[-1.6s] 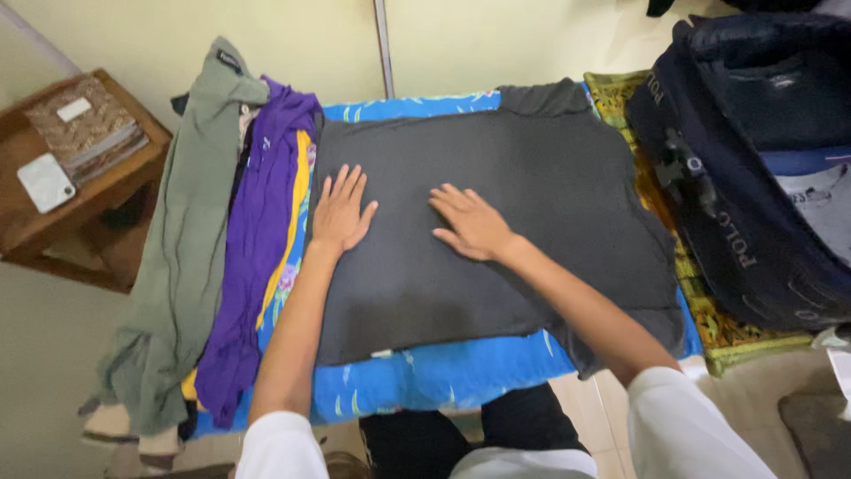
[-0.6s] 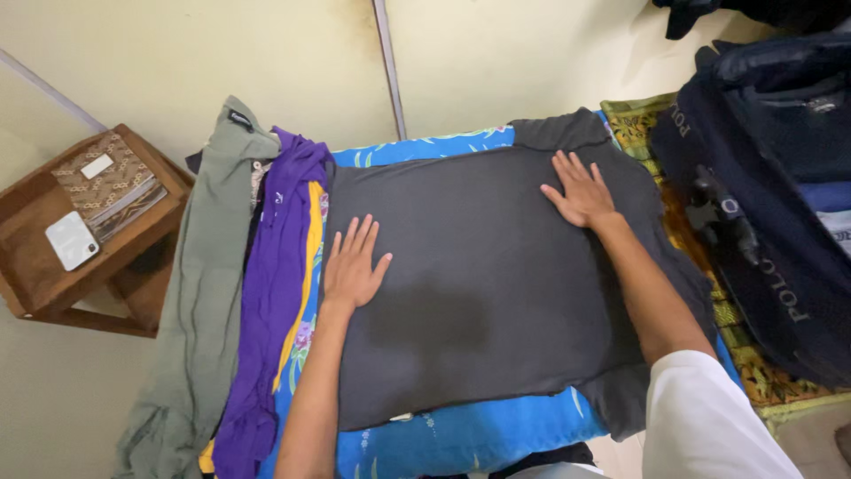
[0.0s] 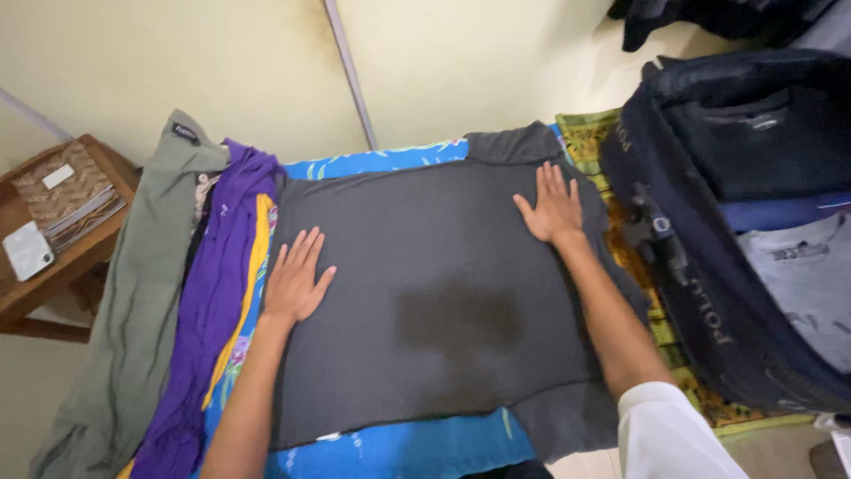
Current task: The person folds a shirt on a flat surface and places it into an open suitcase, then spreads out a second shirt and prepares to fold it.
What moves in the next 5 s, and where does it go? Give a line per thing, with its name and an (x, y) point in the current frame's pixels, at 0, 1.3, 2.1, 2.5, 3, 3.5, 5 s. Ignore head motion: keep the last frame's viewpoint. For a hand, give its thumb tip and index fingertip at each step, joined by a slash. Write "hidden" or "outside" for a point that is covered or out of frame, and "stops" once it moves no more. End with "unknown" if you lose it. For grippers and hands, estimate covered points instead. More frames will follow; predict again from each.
left hand: (331, 268)/(317, 232) (360, 208)/(351, 177) (343, 212)/(330, 182) (344, 210)/(331, 181) (354, 196)/(334, 179) (463, 131)/(453, 126) (491, 187)/(497, 178)
right hand: (517, 196)/(544, 164) (519, 194)/(544, 164) (426, 256)/(433, 217) (486, 238)/(498, 200) (531, 208)/(552, 182) (499, 185)/(518, 154) (515, 181)/(528, 160)

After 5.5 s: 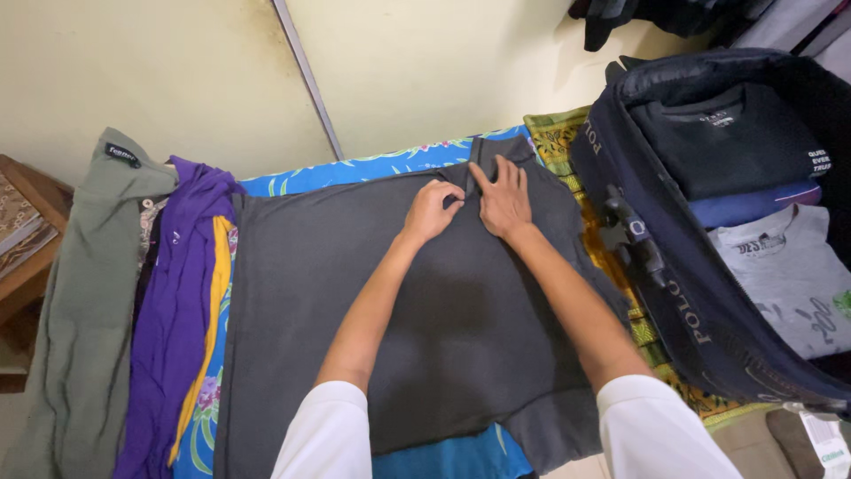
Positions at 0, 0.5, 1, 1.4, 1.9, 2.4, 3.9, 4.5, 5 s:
left hand: (460, 204)/(460, 197) (461, 202)/(462, 196) (462, 201)/(462, 197) (457, 203)/(458, 202) (439, 233)/(440, 228) (433, 187)/(436, 174) (444, 214)/(441, 210) (460, 208)/(442, 170) (460, 208)/(442, 169)
right hand: (485, 195)/(476, 164) (515, 160)/(517, 151) (542, 169)/(540, 161) (550, 190)/(546, 177) (539, 230)/(543, 225) (554, 168)/(540, 149) (521, 228)/(523, 221) (478, 209)/(483, 174) (487, 185)/(504, 152)

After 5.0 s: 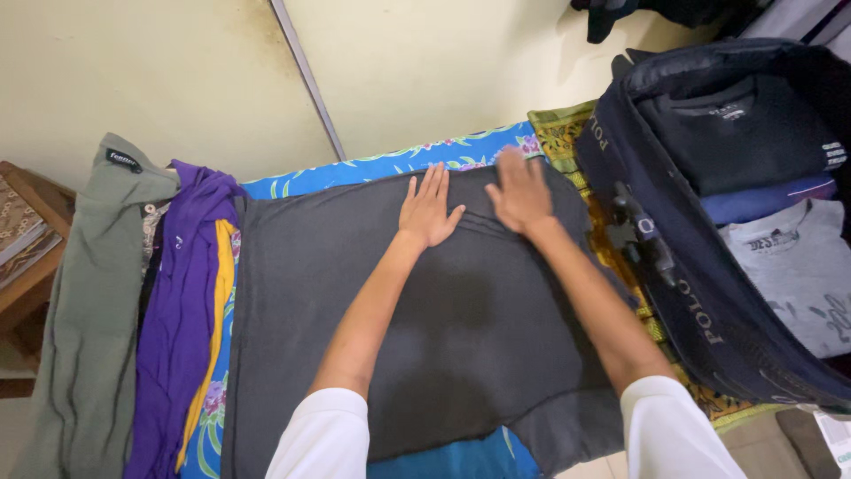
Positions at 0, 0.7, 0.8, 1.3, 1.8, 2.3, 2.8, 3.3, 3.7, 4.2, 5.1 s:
left hand: (462, 208)/(443, 168) (460, 209)/(442, 170) (459, 209)/(441, 171) (458, 207)/(440, 169) (458, 209)/(463, 178) (483, 233)/(477, 201) (398, 289)/(379, 250) (320, 325)/(293, 285) (319, 320)/(290, 281) (323, 322)/(295, 283) (406, 370)/(379, 326)
right hand: (489, 184)/(507, 150) (503, 192)/(530, 160) (500, 190)/(526, 158) (499, 220)/(513, 188) (500, 220)/(514, 188) (499, 219)/(511, 185) (498, 221)/(509, 189) (490, 226)/(499, 193) (338, 347)/(334, 304) (425, 336)/(426, 288) (492, 364)/(495, 318)

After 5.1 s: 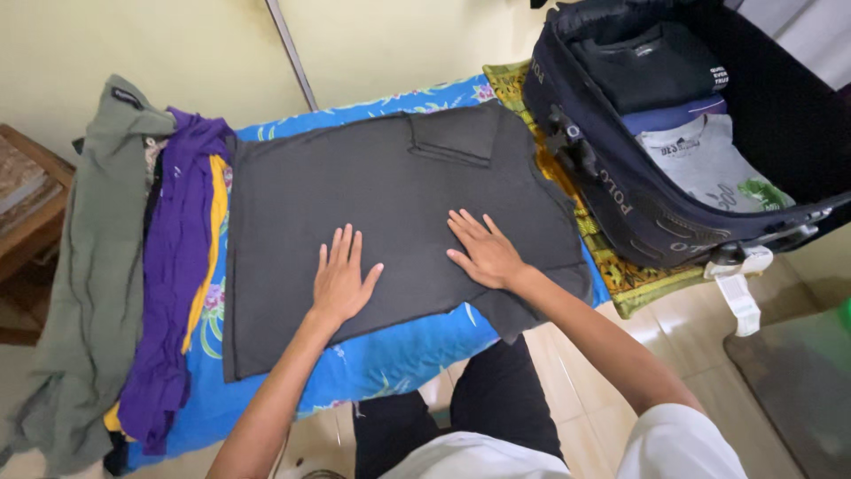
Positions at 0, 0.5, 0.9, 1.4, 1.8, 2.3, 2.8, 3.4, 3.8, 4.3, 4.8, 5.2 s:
left hand: (379, 268)/(356, 233) (338, 290)/(314, 254) (328, 296)/(304, 262) (378, 276)/(373, 262) (470, 281)/(465, 271) (519, 337)/(518, 316) (502, 329)/(505, 324) (505, 327)/(505, 324) (513, 327)/(513, 317) (513, 329)/(512, 319) (519, 322)/(511, 310) (496, 304)/(502, 284)
right hand: (451, 255)/(452, 222) (503, 253)/(507, 215) (539, 256)/(542, 225) (575, 268)/(571, 256) (580, 300)/(581, 289) (574, 301)/(580, 299) (579, 303)/(578, 301) (540, 334)/(539, 315) (513, 324)/(517, 314) (516, 338)/(520, 312) (560, 313)/(548, 300) (581, 268)/(562, 256)

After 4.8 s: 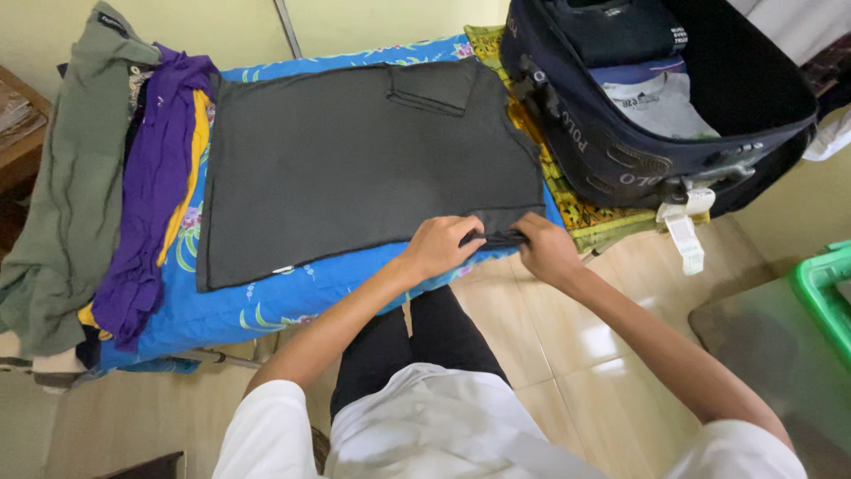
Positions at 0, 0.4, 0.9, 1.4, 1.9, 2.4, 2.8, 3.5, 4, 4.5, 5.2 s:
left hand: (483, 243)/(477, 232) (464, 226)/(471, 208) (432, 176)/(433, 169) (412, 194)/(400, 183) (420, 221)/(415, 214) (425, 217)/(424, 209) (423, 219)/(424, 216) (428, 228)/(424, 228) (435, 216)/(419, 183) (443, 220)/(414, 180) (444, 222)/(414, 180)
right hand: (524, 242)/(514, 230) (546, 204)/(529, 192) (504, 142)/(498, 146) (472, 149)/(480, 133) (501, 174)/(503, 169) (529, 189)/(526, 179) (538, 188)/(531, 180) (531, 204)/(528, 200) (454, 203)/(445, 174) (482, 177)/(480, 146) (472, 142)/(476, 118)

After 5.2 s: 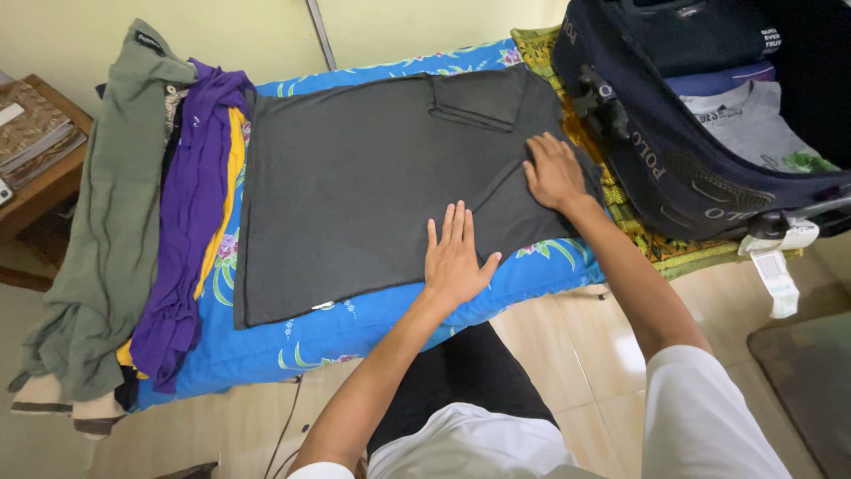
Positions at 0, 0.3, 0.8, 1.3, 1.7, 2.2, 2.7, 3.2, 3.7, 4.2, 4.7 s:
left hand: (498, 257)/(465, 210) (497, 255)/(465, 208) (498, 183)/(486, 169) (510, 159)/(507, 157) (507, 166)/(501, 148) (464, 214)/(458, 208) (492, 262)/(482, 249) (496, 269)/(494, 263) (492, 254)/(476, 221) (494, 256)/(470, 216) (495, 260)/(468, 219)
right hand: (526, 164)/(530, 138) (562, 183)/(562, 174) (576, 209)/(574, 200) (582, 206)/(580, 197) (578, 208)/(581, 192) (589, 211)/(589, 200) (589, 210)/(592, 199) (592, 216)/(594, 195) (527, 239)/(522, 209) (564, 219)/(574, 191) (493, 220)/(488, 180)

